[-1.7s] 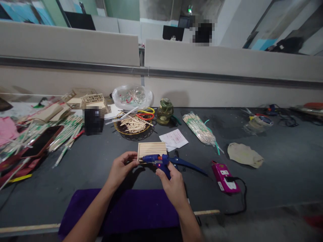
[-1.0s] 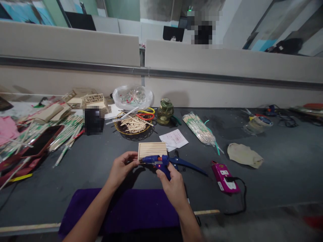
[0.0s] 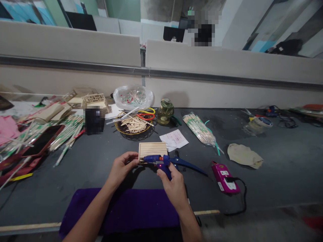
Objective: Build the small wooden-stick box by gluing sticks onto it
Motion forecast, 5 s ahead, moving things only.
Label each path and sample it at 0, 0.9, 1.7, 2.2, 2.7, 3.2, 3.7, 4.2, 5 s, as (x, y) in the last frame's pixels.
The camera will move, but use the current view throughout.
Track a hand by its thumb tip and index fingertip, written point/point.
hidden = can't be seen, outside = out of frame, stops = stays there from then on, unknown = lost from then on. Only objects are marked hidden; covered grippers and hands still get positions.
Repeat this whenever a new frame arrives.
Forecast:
blue hot glue gun: (160, 161) (160, 162) (159, 163) (160, 164) (160, 163) (160, 160) (162, 160) (164, 159) (168, 156)

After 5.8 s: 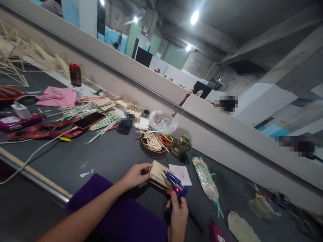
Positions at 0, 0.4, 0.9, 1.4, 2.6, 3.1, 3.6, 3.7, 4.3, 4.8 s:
blue hot glue gun: (176, 184) (177, 184) (176, 185) (176, 185) (182, 179) (177, 179) (173, 178) (173, 178) (172, 178) (178, 179)
left hand: (150, 175)/(154, 167) (149, 175)/(154, 167) (149, 175)/(154, 168) (149, 175)/(155, 167) (154, 163)/(151, 160) (156, 165)/(153, 162) stops
right hand: (174, 192)/(172, 192) (173, 192)/(173, 191) (174, 192)/(172, 192) (174, 191)/(173, 191) (178, 185)/(177, 182) (173, 185)/(173, 183) (169, 183)/(173, 178) (169, 183)/(172, 178) (169, 183)/(172, 177) (173, 184)/(173, 181)

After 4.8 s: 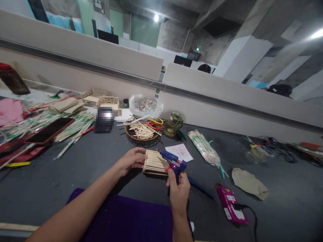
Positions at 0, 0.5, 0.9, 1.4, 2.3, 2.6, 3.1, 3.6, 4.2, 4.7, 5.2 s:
blue hot glue gun: (175, 162) (181, 163) (180, 164) (178, 164) (184, 163) (189, 159) (186, 159) (186, 160) stops
small wooden-stick box: (156, 163) (151, 160) (149, 159) (145, 160) stops
left hand: (148, 156)/(146, 151) (141, 149)/(139, 145) (138, 148)/(136, 143) (136, 149)/(134, 147) (127, 140)/(128, 140) (139, 135)/(141, 137) (139, 132)/(139, 132) (136, 133)/(138, 132) (140, 131)/(141, 129) (137, 136)/(138, 136) (140, 135)/(140, 134)
right hand: (171, 169)/(171, 166) (179, 169)/(177, 167) (177, 171)/(176, 168) (175, 171)/(175, 167) (182, 169)/(181, 167) (188, 166)/(185, 166) (186, 168)/(182, 166) (186, 168)/(182, 165) (185, 169)/(182, 168) stops

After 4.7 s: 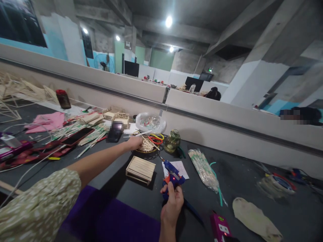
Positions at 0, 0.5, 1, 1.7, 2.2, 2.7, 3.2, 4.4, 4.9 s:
blue hot glue gun: (174, 175) (173, 176) (175, 176) (177, 177) (177, 177) (182, 181) (182, 182) (175, 177) (175, 177)
short wooden stick: hidden hidden (147, 172) (152, 179) (156, 184) (156, 182) (156, 181) hidden hidden
left hand: (139, 147)/(139, 148) (141, 147)/(141, 146) (142, 173)/(144, 173) (148, 171)/(152, 172) (150, 174)/(150, 176) (159, 186)/(158, 182) (151, 182)/(150, 181) (143, 142)/(142, 144) (138, 139)/(140, 138)
right hand: (171, 182)/(170, 181) (171, 182)/(170, 181) (173, 183)/(171, 182) (174, 184)/(171, 182) (176, 184)/(173, 185) (179, 187)/(176, 188) (179, 188)/(177, 187) (172, 185)/(170, 188) (172, 184)/(171, 184)

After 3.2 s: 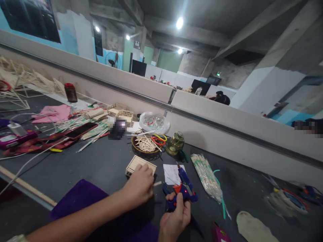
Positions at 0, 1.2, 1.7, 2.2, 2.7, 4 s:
blue hot glue gun: (184, 188) (177, 182) (177, 182) (175, 182) (174, 179) (174, 179)
left hand: (151, 184)/(150, 183) (145, 141)/(145, 144) (141, 138)/(143, 137) (141, 140)/(142, 138) (143, 139)/(143, 140) (145, 142)/(145, 140)
right hand: (181, 193)/(179, 193) (174, 190)/(171, 192) (174, 189)/(172, 188) (172, 189)/(171, 189) (171, 188)/(170, 190) (171, 187)/(170, 186)

